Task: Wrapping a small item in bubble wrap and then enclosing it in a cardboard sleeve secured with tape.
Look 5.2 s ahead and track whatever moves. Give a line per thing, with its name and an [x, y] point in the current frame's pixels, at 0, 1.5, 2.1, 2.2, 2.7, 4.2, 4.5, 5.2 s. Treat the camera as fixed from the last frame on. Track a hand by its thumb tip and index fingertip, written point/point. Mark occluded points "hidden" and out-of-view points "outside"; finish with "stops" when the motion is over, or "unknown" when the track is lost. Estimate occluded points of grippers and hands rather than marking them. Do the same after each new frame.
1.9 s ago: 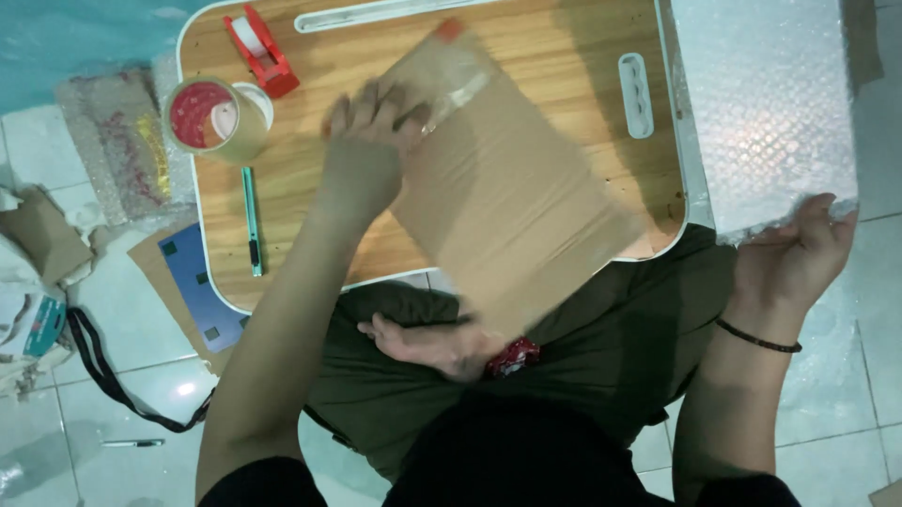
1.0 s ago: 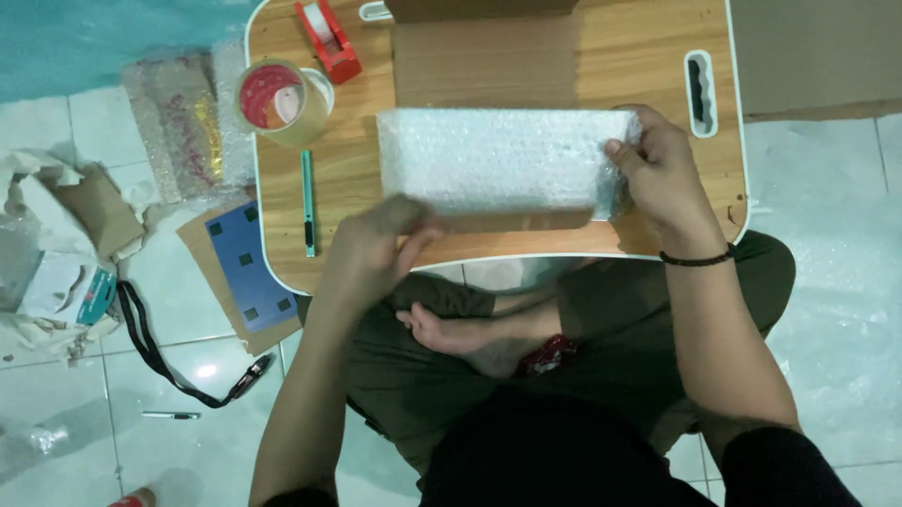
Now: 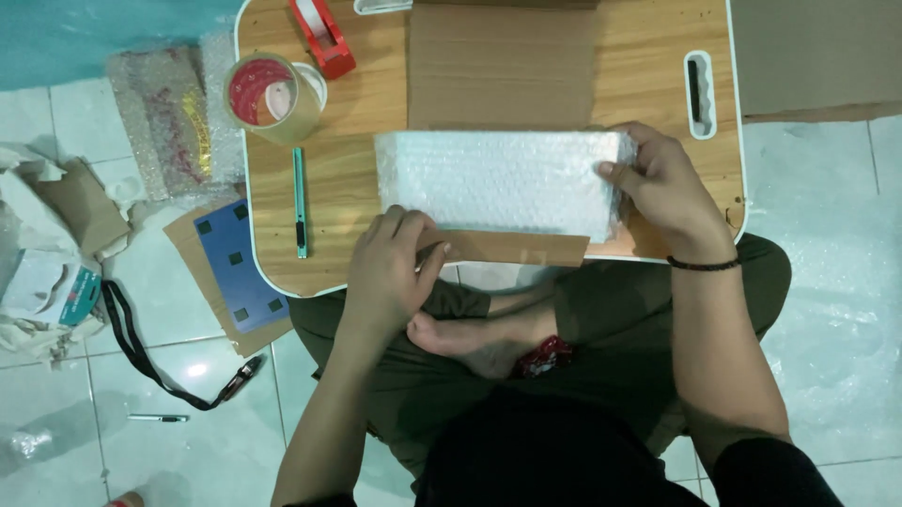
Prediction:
brown cardboard sheet with orange print: [500, 115] [509, 122] [514, 112] [512, 114] [509, 111] [535, 211] [537, 221] [531, 224]
white bubble-wrapped package: [503, 183] [514, 184] [521, 179] stops
left hand: [445, 248]/[431, 229] [461, 225]/[413, 195] [483, 248]/[480, 209] [487, 253]/[485, 221] [506, 258]/[500, 222] [453, 185]/[453, 160] [427, 231]/[463, 182] [440, 248]/[491, 203]
right hand: [604, 165]/[598, 143] [569, 232]/[593, 136] [561, 255]/[563, 216] [562, 255]/[561, 219] [540, 260]/[538, 223] [521, 235]/[525, 224] [525, 244]/[526, 227] [526, 260]/[521, 225]

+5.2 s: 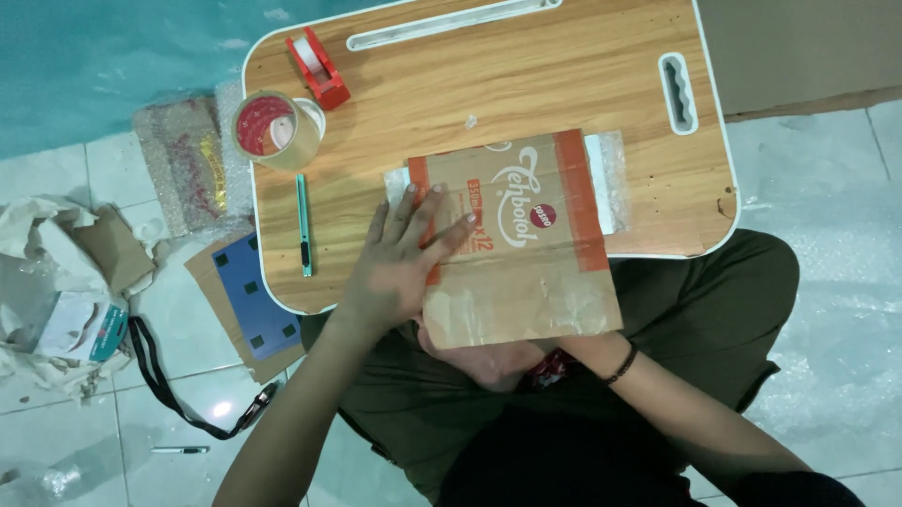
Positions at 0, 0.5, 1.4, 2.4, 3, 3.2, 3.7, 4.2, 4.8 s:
brown cardboard sheet with orange print: [513, 237] [488, 118] [491, 122] [482, 136] [486, 140] stops
left hand: [431, 266]/[474, 219] [432, 60]/[368, 5] [507, 77]/[484, 28] [465, 244]/[444, 217] [447, 257]/[417, 223] [448, 257]/[413, 220] [447, 259]/[406, 217] [469, 272]/[470, 247] [472, 276]/[462, 252]
right hand: [512, 272]/[502, 237] [520, 274]/[512, 236] [521, 263]/[516, 242] [528, 251]/[515, 242] [588, 217]/[595, 201] [586, 221]/[598, 203] [579, 227]/[594, 210] [576, 225]/[567, 219] [571, 260]/[576, 253]

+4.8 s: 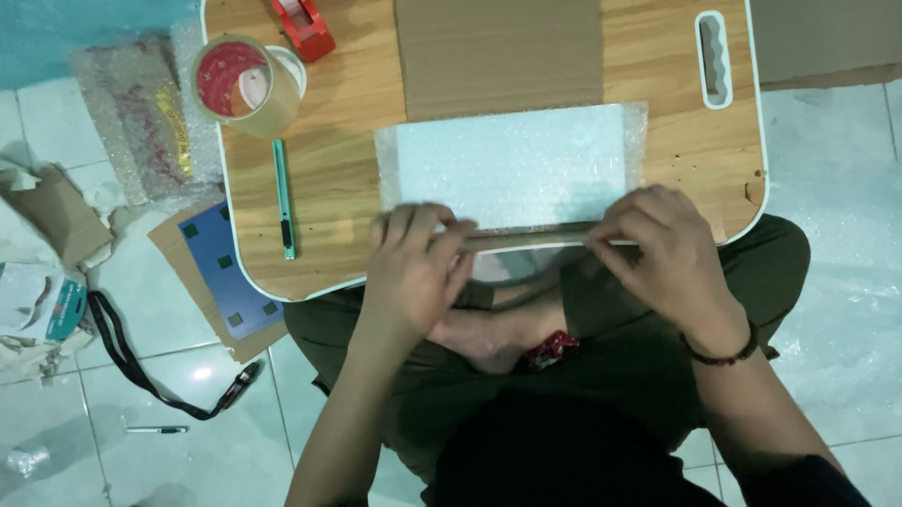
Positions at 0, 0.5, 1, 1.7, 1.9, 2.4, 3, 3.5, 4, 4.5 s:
left hand: [478, 252]/[469, 225] [486, 269]/[480, 266] [482, 266]/[475, 261] [461, 276]/[448, 267] [466, 277]/[453, 255] [470, 275]/[461, 262] [462, 274]/[461, 271] [479, 297]/[463, 269] [473, 278]/[469, 262] [488, 292]/[473, 271]
right hand: [588, 237]/[594, 230] [577, 261]/[588, 254] [574, 263]/[580, 255] [558, 269]/[572, 267] [556, 275]/[568, 271] [553, 272]/[560, 257] [550, 273]/[548, 241] [553, 270]/[554, 253] stops

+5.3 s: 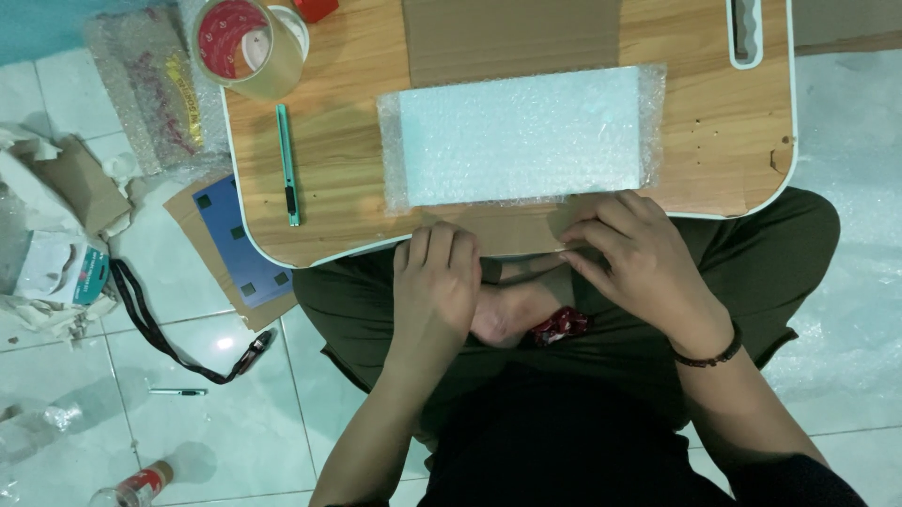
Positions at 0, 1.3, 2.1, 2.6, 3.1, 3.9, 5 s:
left hand: [478, 252]/[476, 246] [478, 262]/[474, 252] [475, 258]/[473, 250] [477, 243]/[476, 234] [465, 181]/[458, 176] [457, 167]/[454, 163] [455, 149]/[449, 135]
right hand: [561, 252]/[567, 235] [562, 250]/[563, 234] [567, 258]/[569, 249] [567, 239]/[572, 230] [568, 173]/[574, 168] [572, 152]/[574, 150] [579, 132]/[571, 69]

